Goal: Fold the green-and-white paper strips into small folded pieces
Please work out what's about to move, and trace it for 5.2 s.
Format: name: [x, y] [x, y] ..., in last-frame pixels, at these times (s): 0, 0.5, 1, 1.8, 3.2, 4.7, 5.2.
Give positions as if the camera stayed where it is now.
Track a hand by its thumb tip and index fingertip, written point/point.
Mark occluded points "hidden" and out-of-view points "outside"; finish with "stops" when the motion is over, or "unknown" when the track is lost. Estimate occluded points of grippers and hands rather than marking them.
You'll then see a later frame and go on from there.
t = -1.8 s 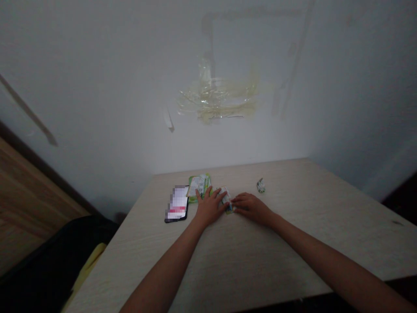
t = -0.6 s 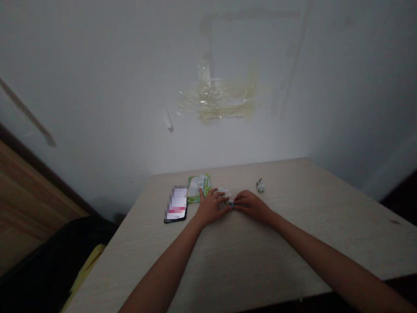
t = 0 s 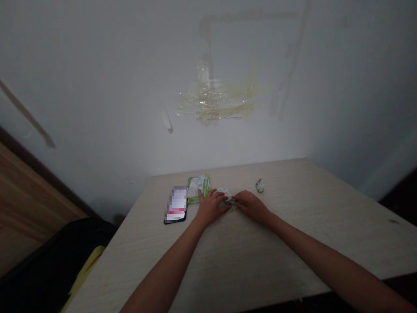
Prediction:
left hand: [230, 207]/[229, 198] [229, 207]/[221, 188] [231, 209]/[229, 198] [232, 211]/[230, 199] [226, 199]/[221, 183] [227, 201]/[231, 196] [228, 204]/[231, 198]
right hand: [235, 203]/[231, 200] [242, 200]/[234, 186] [241, 202]/[235, 199] [240, 201]/[234, 197] [241, 197]/[240, 186] [245, 200]/[245, 201] [243, 199]/[241, 198]

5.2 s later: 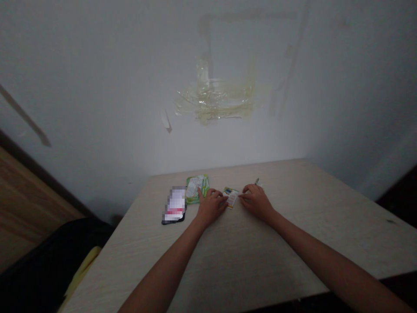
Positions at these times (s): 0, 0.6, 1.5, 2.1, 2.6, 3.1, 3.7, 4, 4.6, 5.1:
right hand: [242, 199]/[239, 198] [238, 204]/[234, 205] [239, 203]/[232, 199] [240, 202]/[234, 197] [238, 202]/[234, 200] [237, 201]/[234, 195] [233, 198]/[236, 198] [232, 198]/[236, 197] [238, 202]/[234, 202] [236, 206]/[230, 203]

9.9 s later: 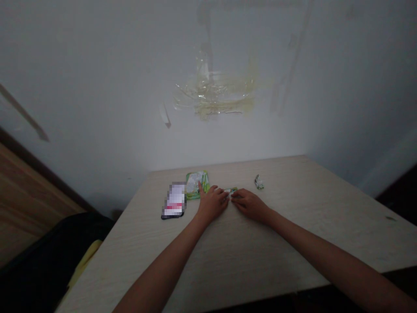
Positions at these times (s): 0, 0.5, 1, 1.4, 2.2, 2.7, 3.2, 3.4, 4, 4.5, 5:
right hand: [235, 203]/[230, 203] [235, 202]/[231, 203] [235, 204]/[231, 205] [237, 199]/[233, 199] [236, 201]/[232, 200] [237, 198]/[234, 197] [239, 194]/[236, 191] [240, 192]/[237, 190] [239, 195]/[237, 193] [237, 197]/[236, 199] [234, 202]/[234, 205]

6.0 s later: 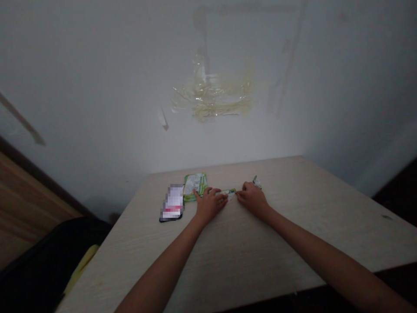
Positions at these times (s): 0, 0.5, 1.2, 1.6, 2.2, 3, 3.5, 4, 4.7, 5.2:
right hand: [238, 194]/[239, 195] [237, 195]/[237, 197] [232, 205]/[231, 207] [235, 201]/[234, 201] [238, 193]/[238, 193] [235, 201]/[233, 202] [233, 204]/[230, 205] [239, 193]/[237, 193] [235, 202]/[228, 201] [235, 203]/[228, 201]

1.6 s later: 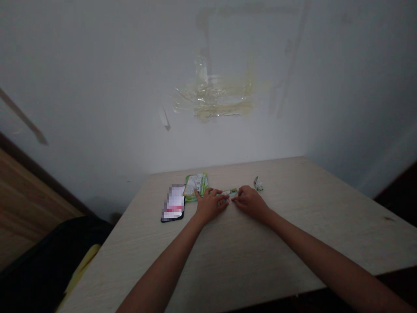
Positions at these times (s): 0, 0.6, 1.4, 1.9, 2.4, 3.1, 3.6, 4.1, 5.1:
right hand: [235, 201]/[235, 201] [239, 193]/[239, 194] [236, 202]/[234, 203] [234, 205]/[231, 205] [240, 193]/[238, 193] [236, 203]/[229, 201] [236, 203]/[229, 202] [236, 206]/[230, 205] [234, 200]/[236, 201]

